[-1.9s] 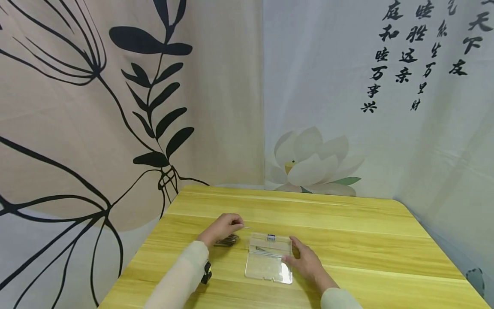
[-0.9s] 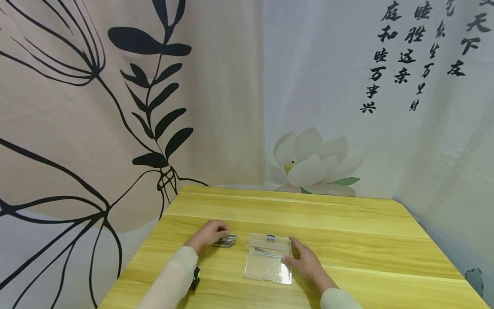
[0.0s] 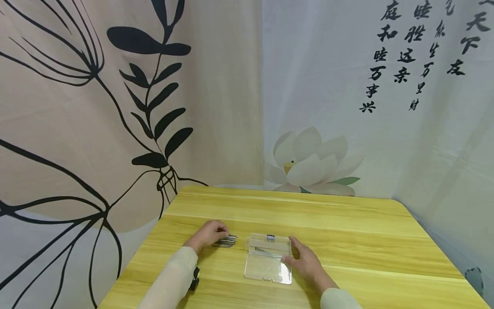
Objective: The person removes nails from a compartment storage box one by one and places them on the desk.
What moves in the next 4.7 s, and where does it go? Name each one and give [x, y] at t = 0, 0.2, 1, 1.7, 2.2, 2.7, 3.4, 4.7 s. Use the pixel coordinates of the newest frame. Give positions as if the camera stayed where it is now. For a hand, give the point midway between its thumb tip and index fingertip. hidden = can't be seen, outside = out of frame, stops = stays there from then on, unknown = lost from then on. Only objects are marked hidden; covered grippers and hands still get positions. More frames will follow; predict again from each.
left hand: [224, 234] [225, 233] [239, 231] [248, 233] [254, 237] [258, 242] [259, 247] [259, 250]

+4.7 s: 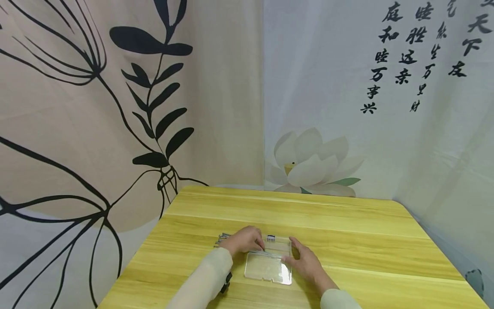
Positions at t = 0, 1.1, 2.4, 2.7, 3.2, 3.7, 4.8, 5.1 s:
thin silver nail: hidden [270, 252] [269, 251] [269, 250] [261, 234] [255, 230] [236, 228] [231, 232]
left hand: [259, 251] [260, 250] [257, 250] [259, 248] [253, 235] [245, 230] [228, 227] [223, 230]

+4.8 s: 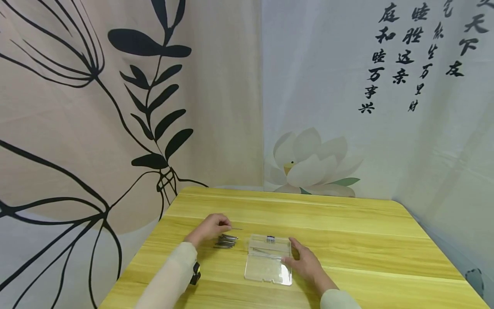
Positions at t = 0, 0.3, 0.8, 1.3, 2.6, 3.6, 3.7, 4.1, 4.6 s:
thin silver nail: [235, 228] [231, 233] [230, 237] [230, 238] hidden hidden hidden hidden hidden
left hand: [227, 228] [222, 230] [219, 234] [219, 236] [228, 230] [250, 234] [251, 235] [256, 241] [258, 247]

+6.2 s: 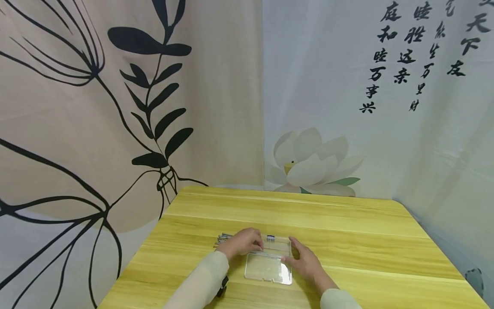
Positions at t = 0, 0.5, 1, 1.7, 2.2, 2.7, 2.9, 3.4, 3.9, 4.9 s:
thin silver nail: [269, 251] [266, 241] [263, 236] [249, 234] [234, 234] [231, 237] [231, 237] [231, 237] hidden hidden
left hand: [258, 250] [257, 240] [252, 235] [240, 231] [229, 231] [223, 234] [222, 235] [223, 235] [226, 233] [243, 232]

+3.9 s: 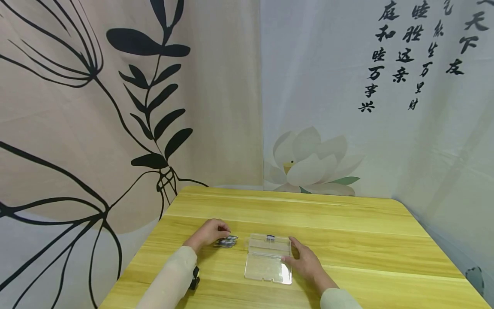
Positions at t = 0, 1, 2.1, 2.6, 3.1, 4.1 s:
left hand: [226, 233] [243, 233] [255, 243] [257, 246] stops

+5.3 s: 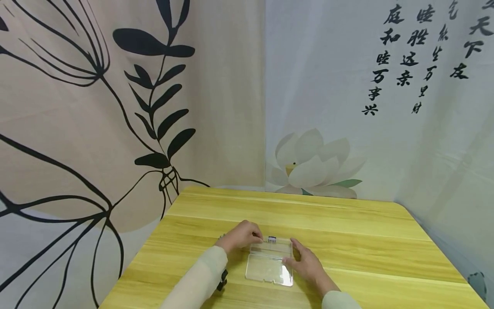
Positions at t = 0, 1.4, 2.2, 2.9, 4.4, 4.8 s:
thin silver nail: [267, 242] [235, 232] [232, 238] hidden hidden hidden
left hand: [258, 242] [227, 232] [222, 238] [229, 233] [271, 245] [275, 250]

